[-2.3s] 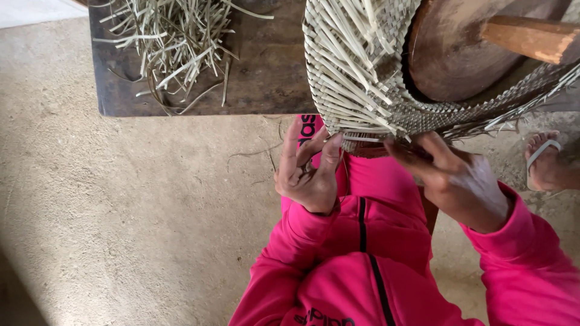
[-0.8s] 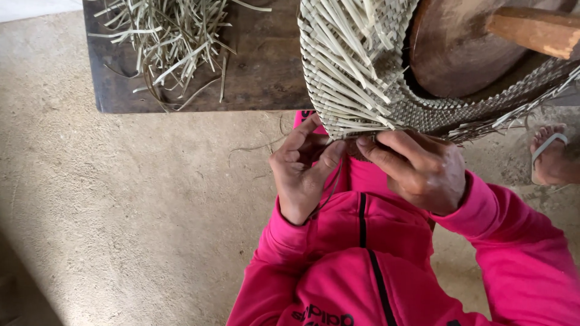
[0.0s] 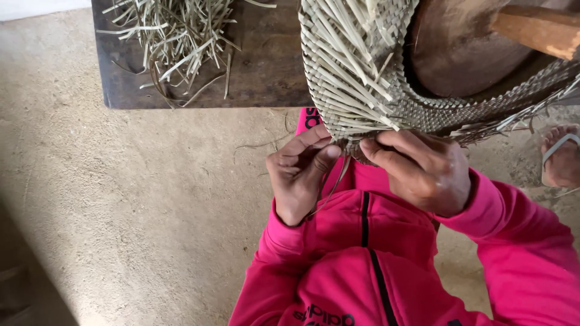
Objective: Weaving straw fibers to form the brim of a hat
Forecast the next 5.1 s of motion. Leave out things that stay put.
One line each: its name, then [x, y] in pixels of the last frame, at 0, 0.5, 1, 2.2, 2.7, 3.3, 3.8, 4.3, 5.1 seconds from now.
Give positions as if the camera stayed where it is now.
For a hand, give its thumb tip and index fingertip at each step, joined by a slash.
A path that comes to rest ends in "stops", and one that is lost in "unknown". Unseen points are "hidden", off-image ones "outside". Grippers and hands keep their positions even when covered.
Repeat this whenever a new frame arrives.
left hand: [341, 148]/[333, 128] [340, 146]/[333, 131] [330, 148]/[329, 130] [319, 192]/[326, 188] [330, 170]/[334, 174] [326, 149]/[329, 146] [331, 144]/[333, 146] [359, 140]/[334, 119] [334, 144]/[308, 108]
right hand: [376, 144]/[361, 146] [374, 145]/[355, 145] [383, 160]/[353, 151] [362, 150]/[357, 152] [359, 149]/[354, 153] [362, 148]/[355, 152] [360, 149]/[357, 154] stops

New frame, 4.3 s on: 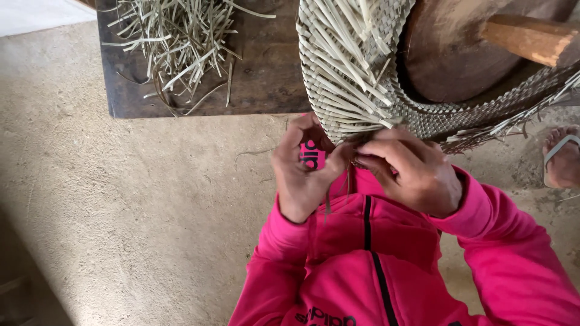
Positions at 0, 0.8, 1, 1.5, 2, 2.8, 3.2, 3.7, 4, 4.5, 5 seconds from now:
small awl with dark red handle: hidden hidden hidden hidden hidden [413, 148] [415, 174] [390, 158] hidden hidden hidden
left hand: [359, 142]/[335, 123] [335, 147]/[310, 113] [324, 140]/[282, 104] [342, 150]/[304, 112] [343, 148]/[293, 118] [336, 144]/[281, 127] [331, 142]/[319, 125] [338, 156]/[323, 131] [339, 151]/[334, 132] [346, 153]/[339, 140] [350, 155]/[339, 141]
right hand: [355, 154]/[357, 149] [357, 152]/[352, 148] [358, 153]/[351, 146] [402, 160]/[350, 140] [393, 151]/[349, 137] [434, 153]/[386, 142] [403, 179]/[394, 175] [381, 154]/[359, 149] [372, 151]/[357, 151] [371, 148]/[353, 150] [374, 153]/[348, 148]

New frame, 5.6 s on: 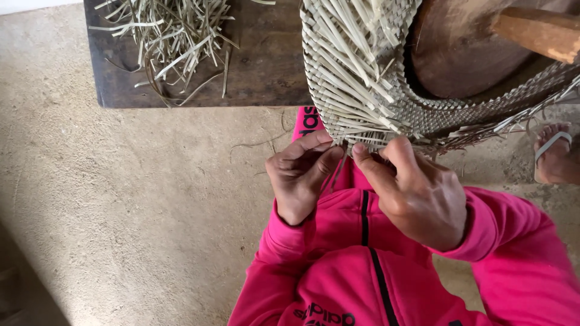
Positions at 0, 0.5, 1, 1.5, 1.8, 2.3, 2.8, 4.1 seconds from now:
woven straw hat: [399, 72] [399, 70] [400, 70] [400, 68] [400, 70] [399, 71] outside outside
left hand: [338, 154]/[332, 134] [341, 150]/[337, 141] [349, 153]/[342, 148] [336, 156]/[345, 157] [321, 206]/[325, 210] [336, 146]/[335, 146] [318, 132]/[320, 159] [331, 178]/[298, 116]
right hand: [387, 159]/[357, 147] [376, 146]/[359, 150] [372, 148]/[362, 154] [365, 151]/[364, 155] [363, 153]/[364, 158] [364, 151]/[360, 155] [368, 157]/[365, 150] [384, 148]/[358, 135]

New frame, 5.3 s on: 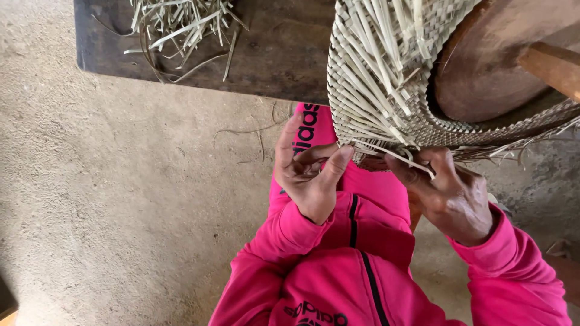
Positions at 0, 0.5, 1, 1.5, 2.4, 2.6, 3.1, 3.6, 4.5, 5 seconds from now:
small awl with dark red handle: [420, 165] [451, 179] [404, 174] [397, 173] hidden hidden hidden [395, 181] hidden hidden
left hand: [349, 149]/[300, 117] [351, 147]/[315, 123] [344, 153]/[341, 137] [353, 158]/[340, 139] [354, 159]/[353, 141] [349, 161]/[357, 143] [353, 162]/[354, 152] [349, 161]/[344, 146] [356, 162]/[355, 152] [362, 160]/[362, 150]
right hand: [409, 174]/[392, 157] [434, 181]/[430, 175] [404, 168]/[374, 160] [395, 161]/[368, 157] [396, 170]/[373, 161] [394, 167]/[368, 156] [391, 171]/[375, 173] [395, 175]/[375, 172] [392, 167]/[375, 170] [381, 156]/[377, 167]

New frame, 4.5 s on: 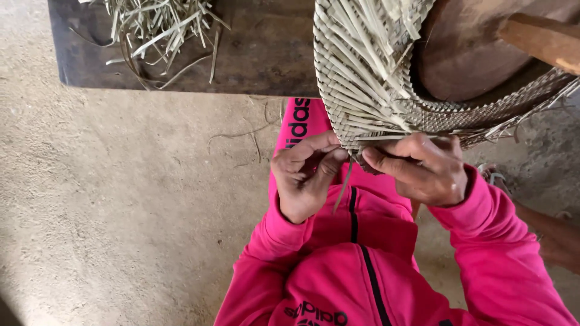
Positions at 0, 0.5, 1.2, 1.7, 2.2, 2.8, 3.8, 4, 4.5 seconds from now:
small awl with dark red handle: hidden hidden hidden hidden hidden hidden [410, 148] [433, 152] [408, 166]
left hand: [346, 150]/[343, 140] [352, 148]/[351, 138] [326, 157]/[348, 154] [339, 158]/[335, 152] [338, 147]/[337, 146] [343, 149]/[338, 142] [340, 146]/[287, 117] [342, 145]/[291, 117] [343, 153]/[329, 127]
right hand: [382, 152]/[366, 156] [369, 142]/[367, 153] [365, 153]/[366, 159] [366, 153]/[365, 161] [368, 151]/[363, 158] [373, 149]/[366, 145] [432, 150]/[377, 140] [459, 163]/[402, 142] [401, 157]/[374, 156]

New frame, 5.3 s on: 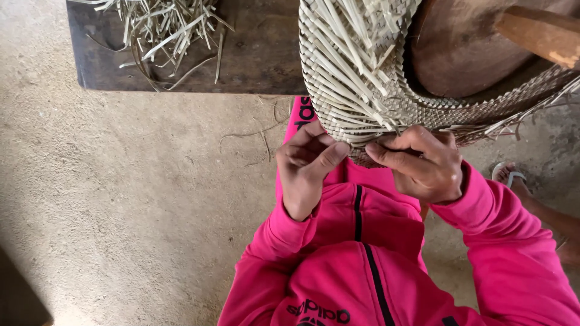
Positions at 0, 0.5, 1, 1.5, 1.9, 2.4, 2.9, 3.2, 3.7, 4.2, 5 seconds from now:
woven straw hat: [399, 71] [400, 70] [398, 73] [471, 11] outside outside outside outside outside [484, 26] [404, 70]
left hand: [347, 143]/[336, 127] [353, 149]/[341, 129] [337, 153]/[335, 136] [323, 165]/[328, 159] [326, 145]/[322, 142] [312, 150]/[311, 135] [328, 147]/[328, 144] [346, 146]/[339, 152] [344, 153]/[343, 136] [302, 193]/[312, 183] [331, 209]/[340, 215]
right hand: [385, 151]/[370, 154] [378, 153]/[363, 150] [369, 152]/[355, 157] [398, 171]/[364, 163] [382, 152]/[367, 148] [432, 165]/[392, 151] [416, 163]/[392, 149] [420, 157]/[393, 146] [420, 168]/[386, 150] [395, 144]/[382, 144] [368, 147]/[369, 154]

